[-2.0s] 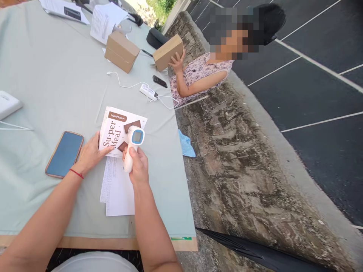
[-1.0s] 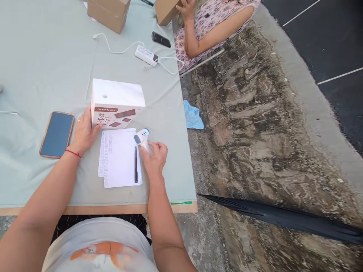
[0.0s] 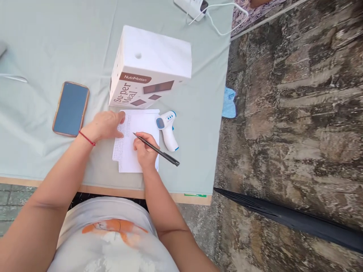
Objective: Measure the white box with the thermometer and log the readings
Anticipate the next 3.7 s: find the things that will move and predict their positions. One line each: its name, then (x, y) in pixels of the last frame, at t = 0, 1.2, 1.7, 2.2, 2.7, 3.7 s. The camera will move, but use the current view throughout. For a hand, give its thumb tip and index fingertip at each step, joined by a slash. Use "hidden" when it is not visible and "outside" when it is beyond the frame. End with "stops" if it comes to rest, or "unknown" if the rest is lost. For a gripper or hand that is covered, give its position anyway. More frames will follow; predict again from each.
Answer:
black pen: (157, 150) (149, 148) stops
right hand: (136, 138)/(134, 135) (131, 140)/(130, 143) (131, 140)/(131, 142) stops

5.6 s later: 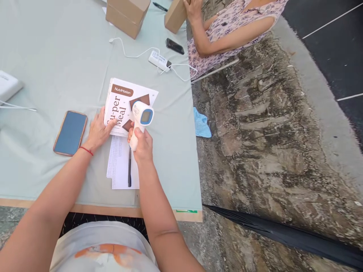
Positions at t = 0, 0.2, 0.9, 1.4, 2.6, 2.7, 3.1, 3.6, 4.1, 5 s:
white Super Meal box: hidden hidden hidden (127, 102) (135, 103) stops
white and blue infrared thermometer: (140, 122) (142, 122) (156, 140) (153, 149) (150, 152) stops
black pen: (129, 168) (129, 168) (129, 168) (129, 168) (148, 166) (149, 167) (143, 167) stops
right hand: (136, 125)/(129, 126) (138, 125)/(131, 125) (144, 148)/(145, 144) (144, 158)/(152, 149) (130, 158)/(130, 158) (130, 159)/(131, 159) (126, 160)/(127, 161) stops

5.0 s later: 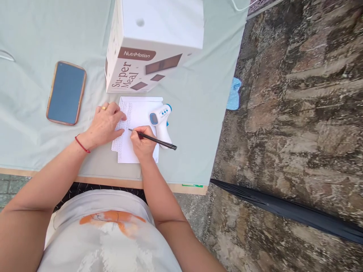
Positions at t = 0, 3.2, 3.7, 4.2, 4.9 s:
white Super Meal box: (151, 44) (137, 44) (137, 32) (144, 35) (154, 40)
white and blue infrared thermometer: (162, 122) (155, 75) (183, 122) (157, 122) (160, 122)
black pen: (153, 139) (130, 141) (130, 141) (130, 141) (165, 146)
left hand: (120, 129)/(123, 121) (127, 82)/(114, 61) (117, 77)/(104, 48) unknown
right hand: (134, 131)/(133, 133) (147, 87)/(140, 94) (160, 136)/(153, 131) (149, 129)/(159, 121) (142, 133)/(141, 135)

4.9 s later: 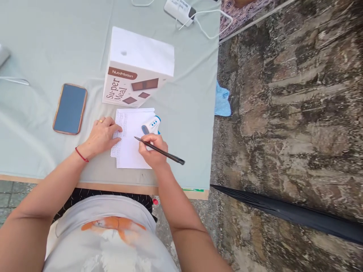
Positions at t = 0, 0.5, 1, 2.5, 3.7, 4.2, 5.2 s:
white Super Meal box: (138, 66) (138, 66) (138, 66) (138, 66) (138, 66) (127, 70) (131, 66)
white and blue infrared thermometer: (152, 127) (152, 127) (152, 127) (152, 127) (152, 128) (143, 109) (153, 117)
black pen: (160, 150) (146, 147) (146, 147) (148, 148) (126, 152) stops
left hand: (117, 138)/(119, 133) (119, 140)/(120, 134) (119, 141)/(121, 135) (120, 140)/(121, 134) (116, 105)/(98, 76) (113, 92)/(108, 81) unknown
right hand: (138, 140)/(137, 142) (129, 140)/(128, 141) (129, 141)/(128, 142) (132, 140)/(131, 143) (147, 139)/(154, 128) (143, 114)/(136, 121) (143, 128)/(145, 127)

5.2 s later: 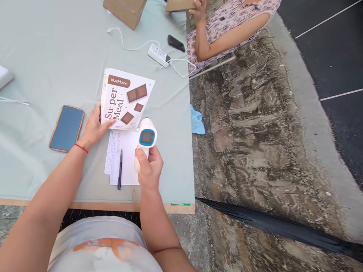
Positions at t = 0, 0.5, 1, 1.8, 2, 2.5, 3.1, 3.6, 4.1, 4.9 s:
white and blue infrared thermometer: (146, 141) (148, 147) (143, 152) stops
black pen: (120, 169) (120, 169) (120, 169) (142, 163) stops
right hand: (137, 148)/(138, 146) (141, 158)/(144, 150) (133, 159)/(124, 157) (125, 156)/(126, 157) (124, 158)/(124, 160) (123, 159)/(122, 160) (124, 158)/(124, 161) stops

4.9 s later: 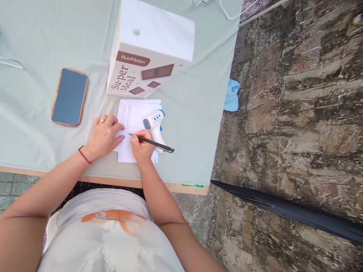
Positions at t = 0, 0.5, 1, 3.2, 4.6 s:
white Super Meal box: (149, 50) (149, 50) (139, 50) (141, 53) (146, 51)
white and blue infrared thermometer: (155, 126) (155, 126) (155, 114) (154, 125) (155, 131)
black pen: (151, 143) (129, 150) (130, 150) (130, 150) (148, 143)
left hand: (121, 135)/(122, 130) (120, 98)/(97, 62) (118, 81)/(107, 59) (119, 93)/(99, 64) (121, 135)/(122, 130)
right hand: (133, 135)/(134, 138) (141, 141)/(129, 135) (146, 123)/(144, 121) (146, 137)/(148, 127) (130, 136)/(129, 138)

